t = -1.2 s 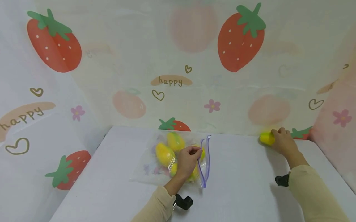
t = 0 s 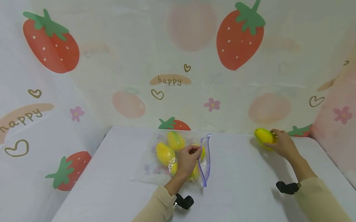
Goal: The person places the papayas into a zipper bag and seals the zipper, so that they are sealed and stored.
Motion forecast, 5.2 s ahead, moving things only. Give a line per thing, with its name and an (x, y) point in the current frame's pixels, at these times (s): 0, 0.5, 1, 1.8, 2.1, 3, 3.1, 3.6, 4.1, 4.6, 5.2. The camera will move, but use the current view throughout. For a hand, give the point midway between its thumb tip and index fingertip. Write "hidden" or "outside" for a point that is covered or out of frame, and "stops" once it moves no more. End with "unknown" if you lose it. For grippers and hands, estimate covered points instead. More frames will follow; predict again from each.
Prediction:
yellow-green papaya: (265, 138) (259, 142) (249, 147) (230, 154) (219, 157) (207, 160) (207, 160) (201, 160) (198, 159) (198, 158) (196, 155)
right hand: (259, 136) (253, 138) (244, 142) (226, 149) (217, 152) (205, 155) (204, 155) (203, 154) (201, 156) (203, 155) (204, 153)

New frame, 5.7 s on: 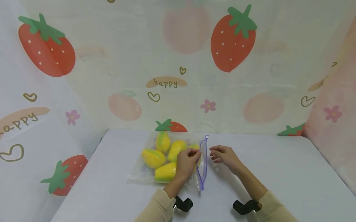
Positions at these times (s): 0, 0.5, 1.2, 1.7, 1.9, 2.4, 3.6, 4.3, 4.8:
left hand: (197, 149) (198, 149) (198, 150) (199, 153) (200, 155) (203, 159) (196, 129) stops
right hand: (207, 148) (208, 141) (203, 139) (201, 139) (201, 139) (202, 137) (201, 133) (198, 131) (197, 131)

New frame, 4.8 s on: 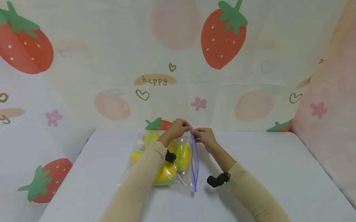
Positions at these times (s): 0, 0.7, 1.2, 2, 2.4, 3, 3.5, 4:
clear bag with purple zipper: (162, 160) (162, 160) (162, 160) (162, 160) (161, 156) (163, 156) (166, 158) (169, 160)
left hand: (189, 127) (190, 126) (189, 125) (188, 127) (181, 119) (183, 118) (182, 123) (186, 125)
right hand: (189, 130) (189, 130) (188, 133) (188, 133) (184, 143) (192, 176) (195, 179) (199, 182)

